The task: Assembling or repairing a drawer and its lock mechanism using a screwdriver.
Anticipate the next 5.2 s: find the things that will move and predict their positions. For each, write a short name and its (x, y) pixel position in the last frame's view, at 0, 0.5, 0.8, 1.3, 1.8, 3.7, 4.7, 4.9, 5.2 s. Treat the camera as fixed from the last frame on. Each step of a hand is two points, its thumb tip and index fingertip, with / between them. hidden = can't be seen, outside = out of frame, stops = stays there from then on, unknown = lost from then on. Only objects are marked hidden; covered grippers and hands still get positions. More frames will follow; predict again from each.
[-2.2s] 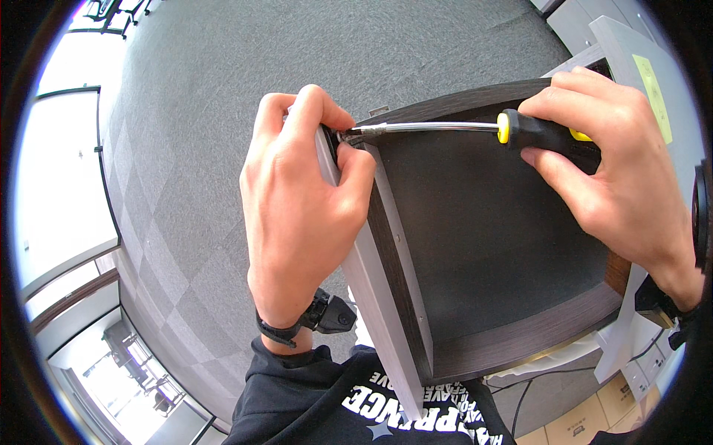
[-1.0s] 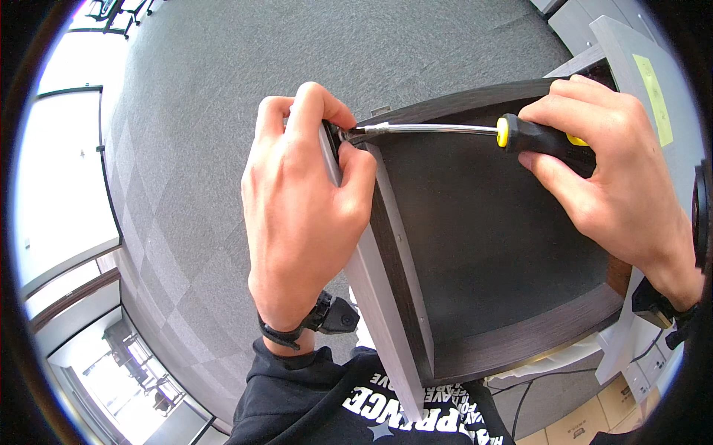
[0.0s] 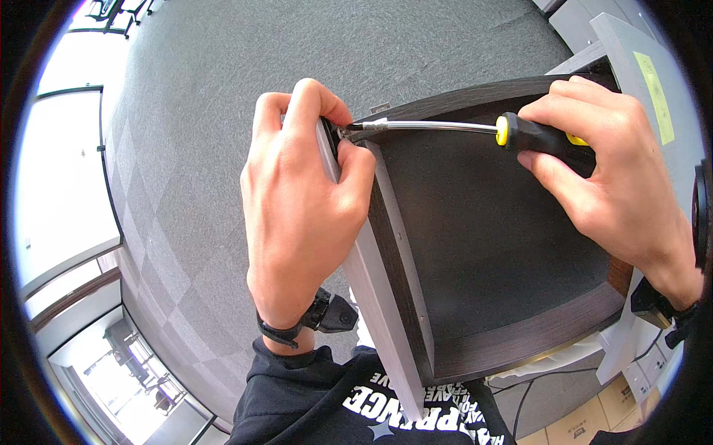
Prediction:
right hand: (542, 155)/(542, 127) (548, 156)/(548, 128) (551, 155)/(549, 126) (550, 157)/(548, 126) (547, 158)/(543, 126) (547, 144)/(528, 109) (543, 157)/(525, 113) (541, 164)/(520, 115) (541, 168)/(520, 116)

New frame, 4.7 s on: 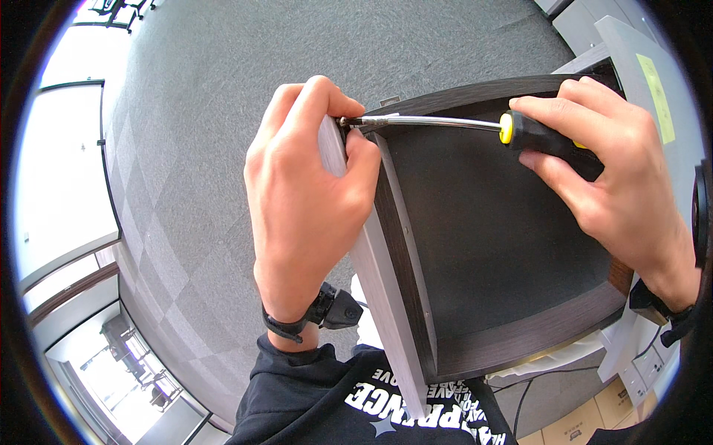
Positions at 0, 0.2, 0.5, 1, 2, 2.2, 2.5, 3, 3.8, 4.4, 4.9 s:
black and yellow screwdriver: (507, 128) (505, 131) (506, 135) (519, 135) (527, 120) (526, 117) (524, 119) (524, 123) (523, 122) (518, 120) (534, 129)
small silver screw: (343, 121) (341, 123) (342, 122) (352, 118) (349, 86) (346, 82) (346, 86) (345, 90) (347, 94) (339, 91) (378, 116)
right hand: (549, 152)/(532, 108) (547, 159)/(527, 110) (547, 164)/(527, 111) (557, 164)/(538, 111) (560, 157)/(550, 105) (559, 153)/(548, 102) (557, 155)/(546, 105) (556, 158)/(542, 107) (557, 167)/(545, 106) (560, 162)/(543, 105) (581, 157)/(566, 114)

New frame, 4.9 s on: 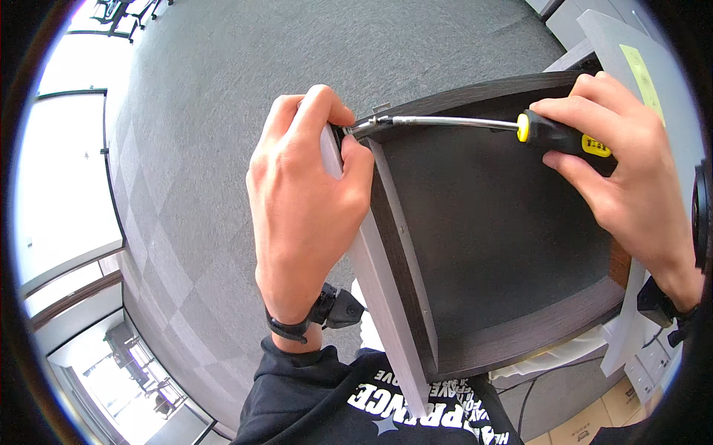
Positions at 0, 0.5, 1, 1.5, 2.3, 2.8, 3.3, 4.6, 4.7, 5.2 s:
black and yellow screwdriver: (524, 127) (501, 117) (493, 112) (491, 118) (488, 124) (487, 130) (486, 147) (507, 159) (517, 167) (586, 180)
small silver screw: (373, 121) (351, 131) (346, 129) (345, 135) (343, 138) (342, 140) (342, 142) (368, 135) (374, 139) (427, 89)
silver lock cam with pin: (363, 128) (366, 126) (360, 126) (362, 128) (363, 131) (363, 134) (363, 136) (356, 141) (359, 140) (369, 139)
left hand: (340, 141)/(337, 124) (338, 143)/(328, 127) (335, 144)/(324, 130) (336, 145)/(324, 133) (337, 150)/(324, 135) (336, 153)/(323, 138) (333, 156)/(324, 139) (334, 156)/(326, 143) (334, 159)/(327, 146) (350, 158)/(341, 139)
right hand: (571, 152)/(553, 110) (555, 137)/(534, 98) (545, 136)/(522, 98) (541, 141)/(520, 102) (537, 144)/(518, 107) (537, 150)/(520, 112) (533, 174)/(518, 135) (545, 193)/(543, 156) (557, 197)/(553, 162) (601, 225)/(600, 197)

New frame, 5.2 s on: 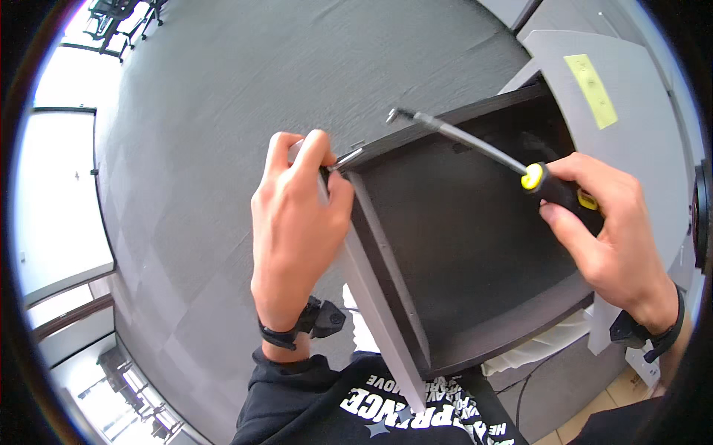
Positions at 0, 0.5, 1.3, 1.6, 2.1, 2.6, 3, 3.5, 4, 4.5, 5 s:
black and yellow screwdriver: (533, 176) (650, 189) (646, 192) stops
small silver screw: (392, 115) (591, 114) hidden hidden hidden hidden hidden hidden hidden hidden hidden
silver lock cam with pin: (346, 159) (327, 161) (331, 159) (335, 167) (341, 164) (334, 168) (339, 165) (335, 165) (335, 161) (325, 157) (320, 155)
left hand: (332, 176)/(324, 160) (307, 179)/(301, 155) (313, 175)/(305, 157) (315, 182)/(309, 167) (322, 178)/(312, 164) (320, 186)/(310, 165) (325, 184)/(315, 160) (321, 179)/(310, 165) (318, 177)/(306, 161) (317, 168)/(304, 153) (321, 163)/(305, 152)
right hand: (555, 214)/(551, 189) (648, 214)/(653, 197) (608, 120)/(608, 115) (623, 115)/(624, 106) (367, 155)/(368, 152) (360, 152)/(358, 147) (368, 156)/(355, 144) (360, 154)/(354, 144) (361, 148)/(371, 140) (350, 151)/(344, 144) (332, 152)/(335, 141)

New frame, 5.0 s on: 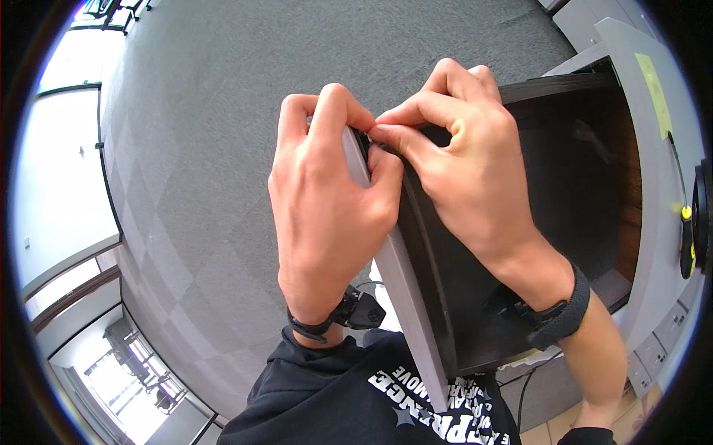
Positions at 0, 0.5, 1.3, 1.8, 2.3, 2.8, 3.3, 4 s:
silver lock cam with pin: (371, 133) (370, 142) (487, 99) (462, 162) (378, 154) (374, 158) (366, 162) (370, 168)
left hand: (372, 144)/(353, 128) (358, 161)/(342, 148) (354, 168)/(350, 150) (359, 174)/(348, 124) (337, 182)/(341, 132) (336, 178)/(349, 137) (343, 176)/(357, 146) (351, 175)/(348, 158)
right hand: (385, 131)/(390, 118) (383, 152)/(381, 146) (501, 117)/(498, 118) (480, 167)/(478, 163) (396, 148)/(391, 138) (391, 149)/(386, 139) (382, 156)/(378, 144) (387, 159)/(376, 152)

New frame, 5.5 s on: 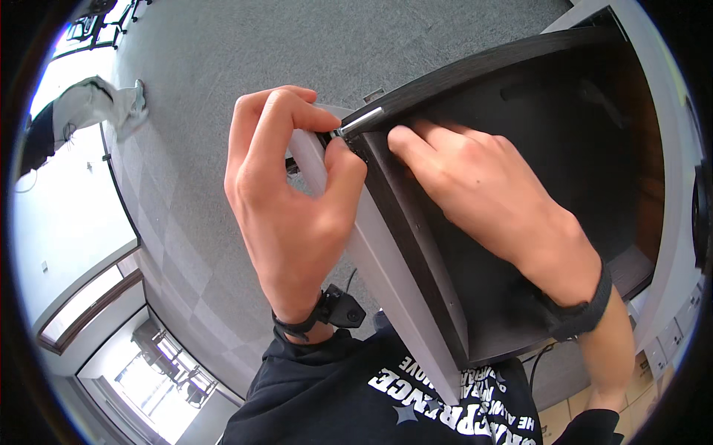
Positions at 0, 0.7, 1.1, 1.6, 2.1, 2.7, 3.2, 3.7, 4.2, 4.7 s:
small silver screw: hidden (363, 142) (359, 134) (338, 139) (336, 141) (343, 142) (342, 143) (332, 138) (328, 139) (327, 134)
silver lock cam with pin: (360, 121) (353, 131) (352, 133) (345, 138) (353, 134) (357, 137) (348, 139) (335, 139) (329, 141) (328, 137)
left hand: (328, 149)/(320, 128) (326, 154)/(320, 136) (328, 159)/(321, 138) (329, 159)/(323, 139) (330, 163)/(322, 142) (336, 165)/(324, 144) (331, 165)/(326, 145) (326, 164)/(314, 143) (322, 166)/(313, 142) (321, 163)/(311, 140)
right hand: (425, 165)/(417, 150) (395, 135)/(371, 126) (389, 133)/(371, 123) (361, 142)/(354, 131) (360, 168)/(353, 163) (368, 182)/(358, 178) (375, 151)/(362, 142) (355, 146)/(344, 138) (344, 155)/(336, 149) (353, 139)/(345, 131)

